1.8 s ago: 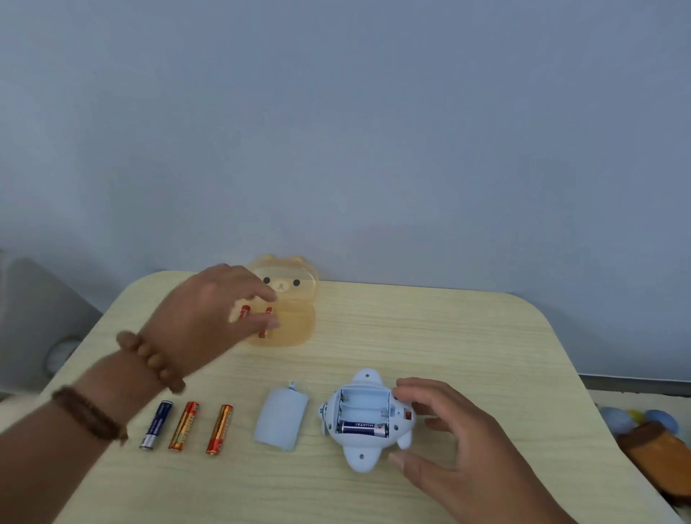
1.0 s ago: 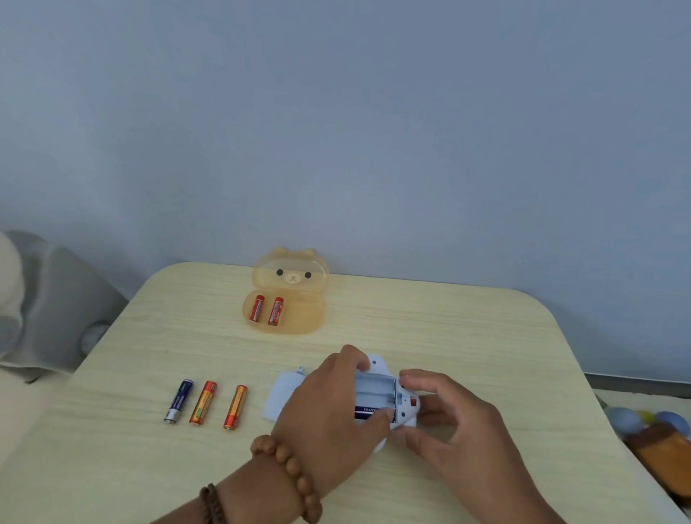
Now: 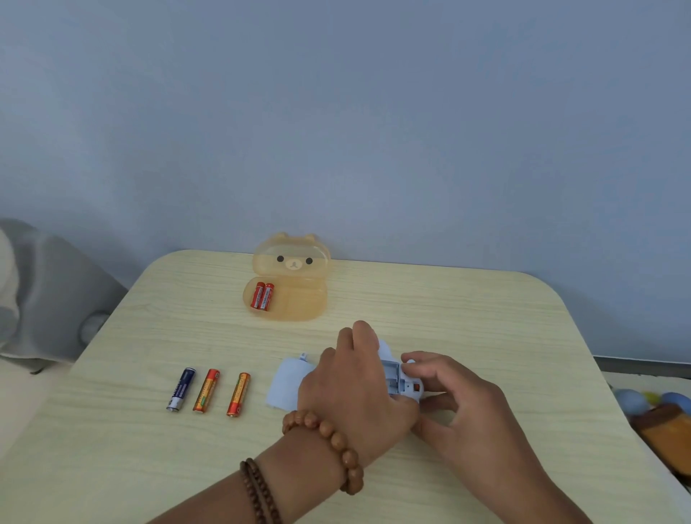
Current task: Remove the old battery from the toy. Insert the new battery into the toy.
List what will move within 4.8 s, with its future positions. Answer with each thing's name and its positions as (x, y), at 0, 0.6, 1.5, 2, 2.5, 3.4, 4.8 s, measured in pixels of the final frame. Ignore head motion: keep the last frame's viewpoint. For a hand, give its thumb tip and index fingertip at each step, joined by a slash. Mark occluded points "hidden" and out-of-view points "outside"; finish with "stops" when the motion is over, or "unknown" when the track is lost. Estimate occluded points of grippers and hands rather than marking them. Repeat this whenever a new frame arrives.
light blue toy airplane: (393, 378) (396, 380) (369, 396) (364, 383) (359, 371) (369, 384) (373, 388)
dark blue battery: hidden (387, 398) (371, 357) (282, 281) (271, 296) stops
dark blue battery: (181, 389) (181, 389) (181, 389) (181, 389) (181, 389) (181, 389) (361, 346)
left hand: (417, 386)/(381, 348) (410, 402)/(396, 383) (382, 319)/(380, 331) unknown
right hand: (405, 420)/(398, 379) (405, 419)/(406, 377) (359, 371)/(362, 320) (270, 303)/(278, 265) (261, 312)/(269, 272) (391, 421)/(381, 358) (386, 422)/(386, 358)

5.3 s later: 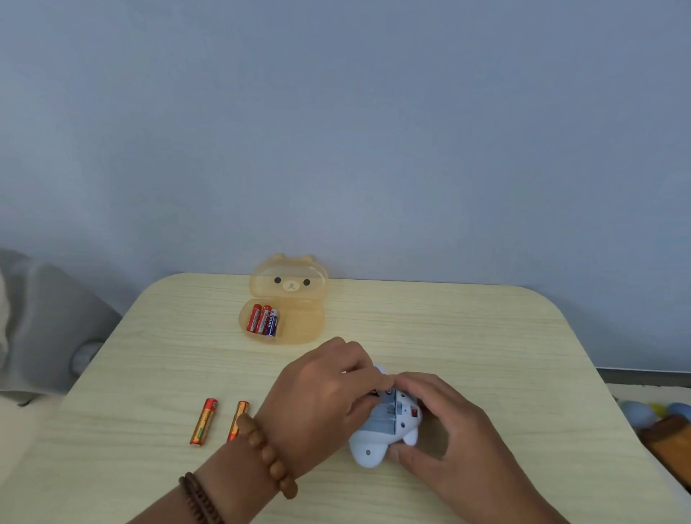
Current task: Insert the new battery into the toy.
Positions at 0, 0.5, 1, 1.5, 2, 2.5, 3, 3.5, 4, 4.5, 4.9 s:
light blue toy airplane: (380, 420) (381, 421) (382, 425) (377, 419) (381, 418) (366, 412) (369, 414) (373, 414) (374, 415) (372, 411) (371, 409)
dark blue battery: (368, 382) (372, 393) (381, 401) (375, 395) (376, 393) (370, 392) (372, 394) (377, 393) (375, 391) stops
orange and red battery: (203, 421) (203, 421) (203, 421) (203, 421) (203, 421) (217, 405) (231, 390) (353, 393) (369, 401) stops
left hand: (373, 393)/(388, 385) (381, 396)/(381, 390) (379, 398)/(387, 398) (378, 402)/(375, 359) (381, 402)/(378, 380) (316, 347)/(306, 331) (240, 377)/(236, 372) (360, 393)/(352, 382) (373, 407)/(349, 395) (367, 404)/(344, 399) (372, 408)/(355, 392)
right hand: (390, 448)/(383, 383) (396, 450)/(386, 385) (397, 461)/(385, 387) (394, 400)/(395, 397) (396, 397)/(397, 394) (383, 453)/(383, 385) (384, 456)/(385, 390) (386, 453)/(387, 387) (385, 451)/(388, 383) (385, 446)/(384, 378) (387, 446)/(385, 374)

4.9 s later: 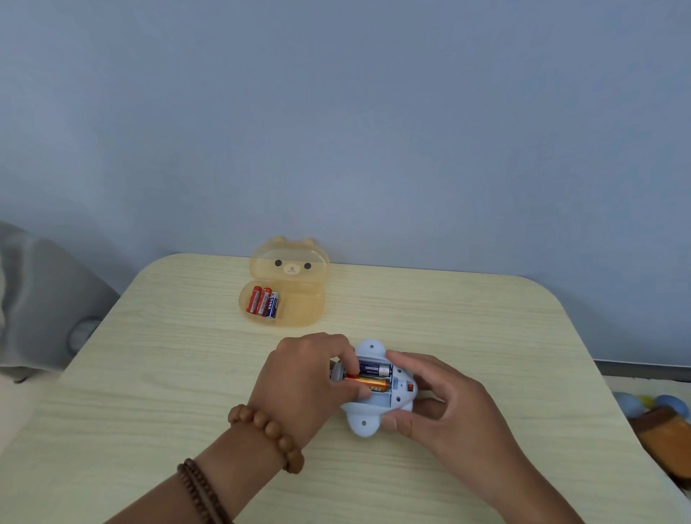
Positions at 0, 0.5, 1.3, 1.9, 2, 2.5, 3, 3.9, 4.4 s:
light blue toy airplane: (371, 389) (369, 390) (365, 386) (367, 385) (368, 385) (368, 386) (380, 386) (384, 385) (385, 383)
orange and red battery: (238, 402) (238, 402) (238, 402) (330, 343) (349, 346) (363, 364) (376, 381) (374, 394) hidden
left hand: (372, 389)/(354, 373) (353, 372)/(347, 352) (249, 368)/(228, 342) (330, 357)/(344, 334) (341, 357)/(363, 325) (359, 351)/(375, 336) (385, 389)/(382, 383) (381, 400)/(391, 395) (389, 397)/(381, 393)

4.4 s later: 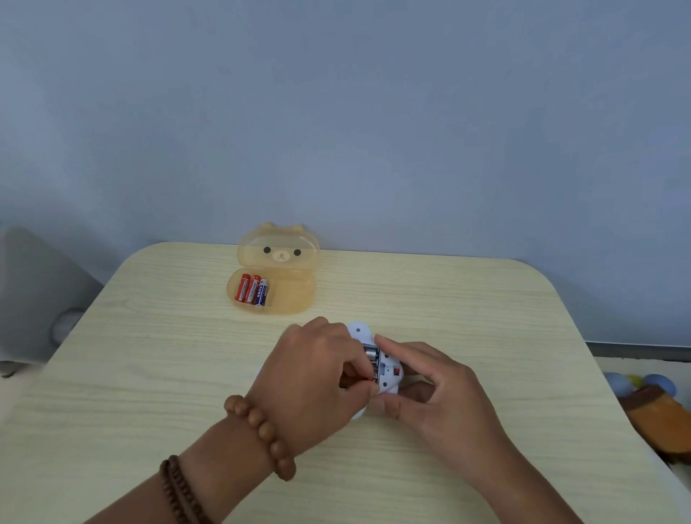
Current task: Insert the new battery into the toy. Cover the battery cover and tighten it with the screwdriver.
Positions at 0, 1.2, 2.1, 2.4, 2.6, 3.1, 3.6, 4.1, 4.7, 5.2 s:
light blue toy airplane: (377, 368) (362, 366) (357, 372) (353, 372) (352, 372) (353, 371) (361, 377) (359, 365) (363, 361) (368, 365)
light blue battery cover: (270, 405) (270, 405) (270, 405) (262, 383) (265, 373) (267, 357) (337, 360) (338, 361) (341, 361) (351, 362)
dark blue battery: (369, 353) (361, 351) (358, 355) (355, 355) (354, 355) (355, 353) hidden hidden hidden hidden
left hand: (379, 382)/(372, 379) (376, 407)/(370, 327) (293, 384)/(265, 308) (304, 395)/(275, 348) (292, 385)/(289, 348) (298, 367)/(293, 324) (351, 383)/(368, 323) (343, 378)/(359, 332) (343, 380)/(361, 345) (361, 384)/(357, 355)
right hand: (374, 408)/(375, 341) (371, 385)/(373, 345) (369, 383)/(366, 351) (365, 380)/(362, 351) (363, 379)/(363, 349) (366, 374)/(363, 347) (369, 380)/(370, 337) (384, 389)/(379, 331) (388, 376)/(379, 325) (384, 347)/(376, 323)

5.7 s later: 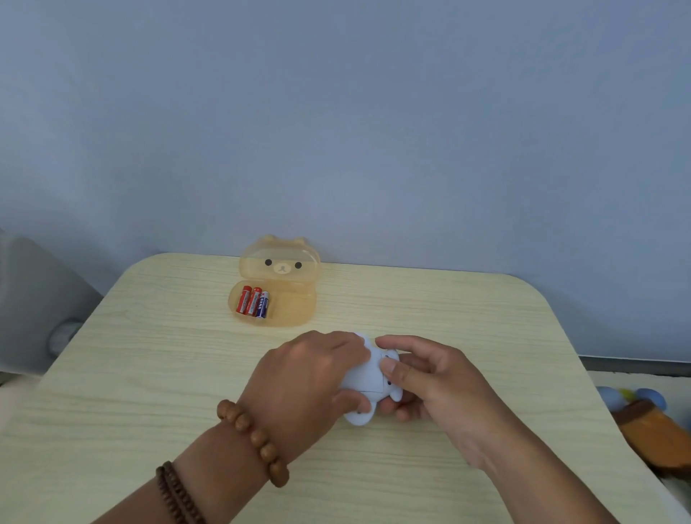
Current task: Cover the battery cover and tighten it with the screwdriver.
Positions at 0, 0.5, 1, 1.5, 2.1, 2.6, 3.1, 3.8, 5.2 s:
small black screwdriver: hidden hidden (459, 411) (426, 376) (419, 365) (395, 366) (396, 370) (398, 365) (397, 363)
left hand: (371, 400)/(363, 365) (370, 402)/(366, 359) (368, 400)/(367, 352) (368, 398)/(368, 352) (368, 397)/(366, 348) (373, 398)/(371, 353) (372, 397)/(372, 349) stops
right hand: (384, 360)/(376, 340) (428, 360)/(422, 342) (467, 428)/(471, 436) (437, 378)/(430, 387) (433, 362)/(426, 377) (394, 325)/(416, 355) (392, 354)/(369, 337) (393, 337)/(376, 312) (389, 334)/(384, 317)

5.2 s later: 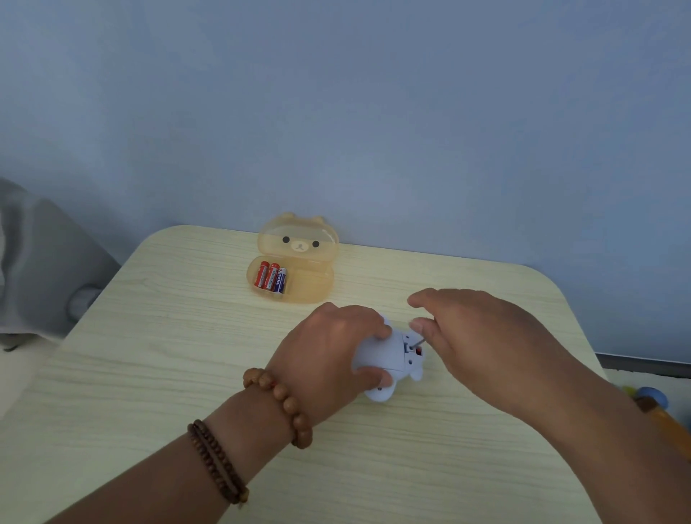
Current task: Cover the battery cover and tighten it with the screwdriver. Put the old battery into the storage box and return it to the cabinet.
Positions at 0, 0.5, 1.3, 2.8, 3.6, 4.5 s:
light blue toy airplane: (385, 358) (387, 357) (388, 360) (381, 271) (406, 267) (406, 267)
light blue battery cover: (382, 353) (384, 352) (381, 351) (379, 257) hidden (368, 256)
dark blue battery: (280, 281) (280, 281) (280, 281) hidden (275, 279) (262, 291)
small black screwdriver: (420, 341) (429, 336) (476, 358) stops
translucent yellow bear storage box: (295, 259) (295, 259) (295, 259) (295, 259) (286, 257) (276, 286)
red battery: (261, 274) (261, 274) (261, 274) hidden (255, 273) (243, 284)
red battery: (271, 277) (271, 277) (271, 277) hidden (265, 275) (252, 286)
left hand: (389, 371)/(389, 325) (391, 373)/(389, 327) (389, 372)/(389, 329) (376, 266)/(380, 229) (277, 306)/(251, 219) (258, 305)/(266, 259)
right hand: (413, 312)/(407, 297) (421, 336)/(386, 307) (465, 353)/(467, 359) (389, 284)/(388, 241) (301, 245)/(315, 213) (290, 312)/(299, 267)

